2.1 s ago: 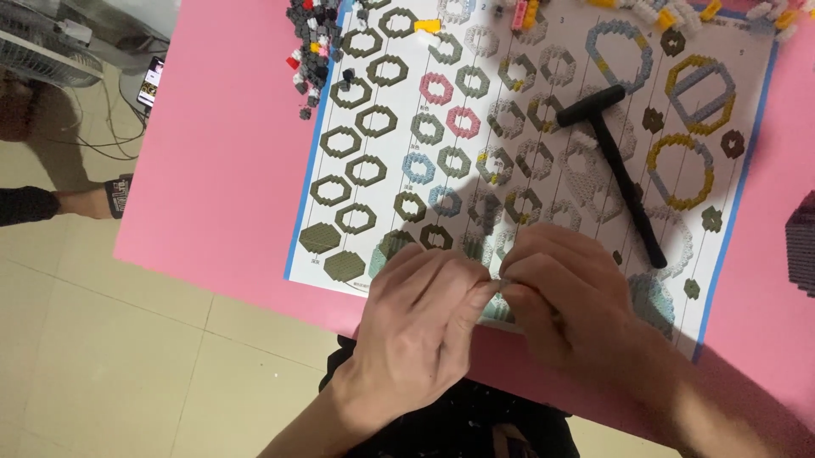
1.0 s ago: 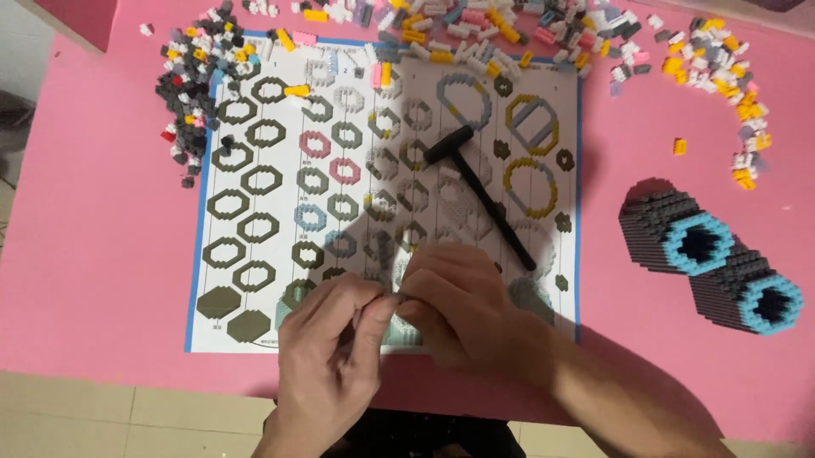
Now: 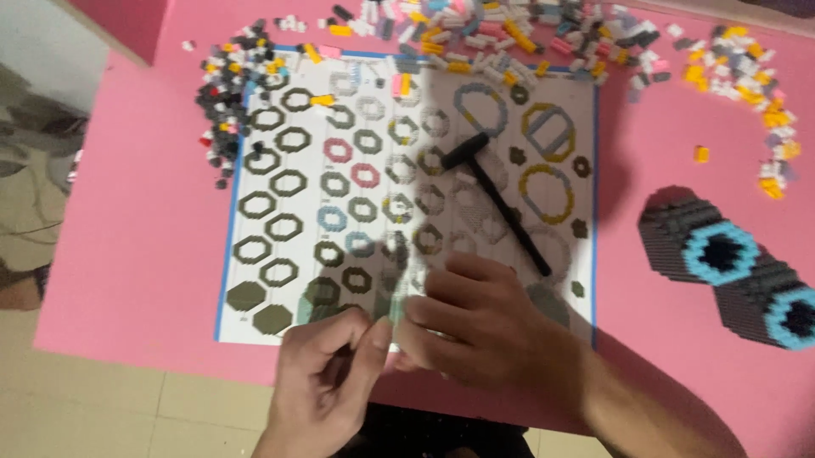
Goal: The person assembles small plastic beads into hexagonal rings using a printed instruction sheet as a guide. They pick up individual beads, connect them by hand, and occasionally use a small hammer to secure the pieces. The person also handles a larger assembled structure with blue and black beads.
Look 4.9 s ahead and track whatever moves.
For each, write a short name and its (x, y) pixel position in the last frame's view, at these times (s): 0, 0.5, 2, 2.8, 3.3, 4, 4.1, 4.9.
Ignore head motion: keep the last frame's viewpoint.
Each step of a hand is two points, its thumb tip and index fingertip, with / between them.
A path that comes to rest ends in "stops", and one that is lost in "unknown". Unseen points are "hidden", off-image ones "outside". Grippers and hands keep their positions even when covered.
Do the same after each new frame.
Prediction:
black bead tube with blue rim: (697, 239) (697, 239) (697, 239) (647, 261) (454, 358) (353, 365) (338, 366) (312, 370)
small gray bead strip: (360, 272) (336, 257) (329, 267) (304, 269) (287, 288) (287, 288) hidden hidden
left hand: (382, 323)/(348, 371) (329, 286)/(329, 262) (328, 278)/(315, 267) (308, 269)/(290, 248) (360, 409)/(343, 278) (356, 432)/(338, 322) (316, 445)/(320, 327) (263, 412)/(305, 334)
right hand: (393, 344)/(427, 348) (410, 236)/(417, 222) (621, 203)/(636, 211) (595, 279)/(703, 258) (435, 411)/(498, 318) (361, 412)/(388, 383) (364, 402)/(383, 385) (353, 394)/(362, 387)

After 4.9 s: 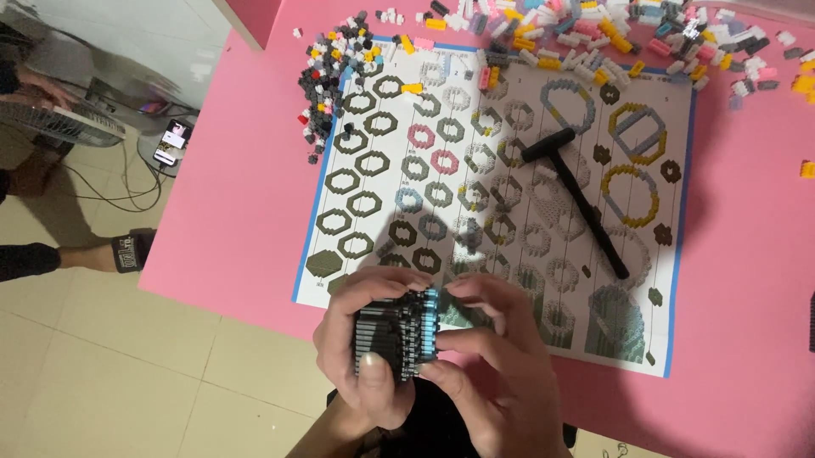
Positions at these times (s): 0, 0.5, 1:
black bead tube with blue rim: (396, 335) (379, 313) (367, 309)
left hand: (374, 353)/(401, 296) (315, 309)/(382, 276) (288, 277)/(374, 269)
right hand: (432, 363)/(439, 358) (401, 369)/(424, 339) (379, 380)/(425, 322)

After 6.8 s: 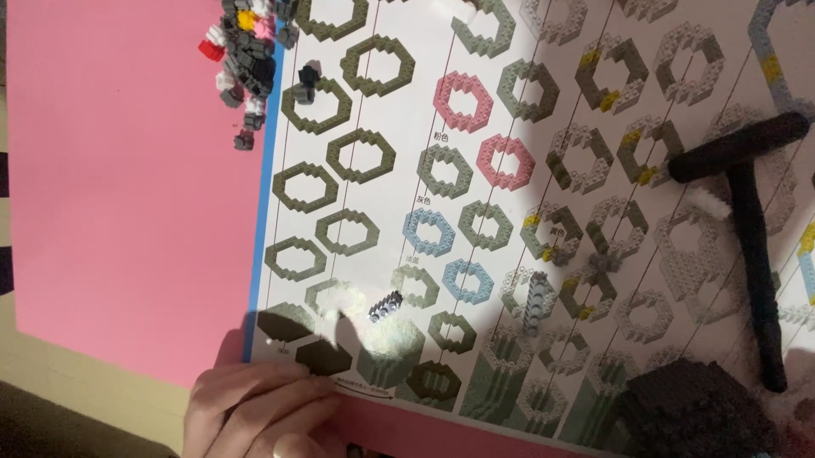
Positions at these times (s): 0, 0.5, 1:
left hand: (289, 426)/(341, 411) (292, 421)/(340, 406) (286, 444)/(333, 413)

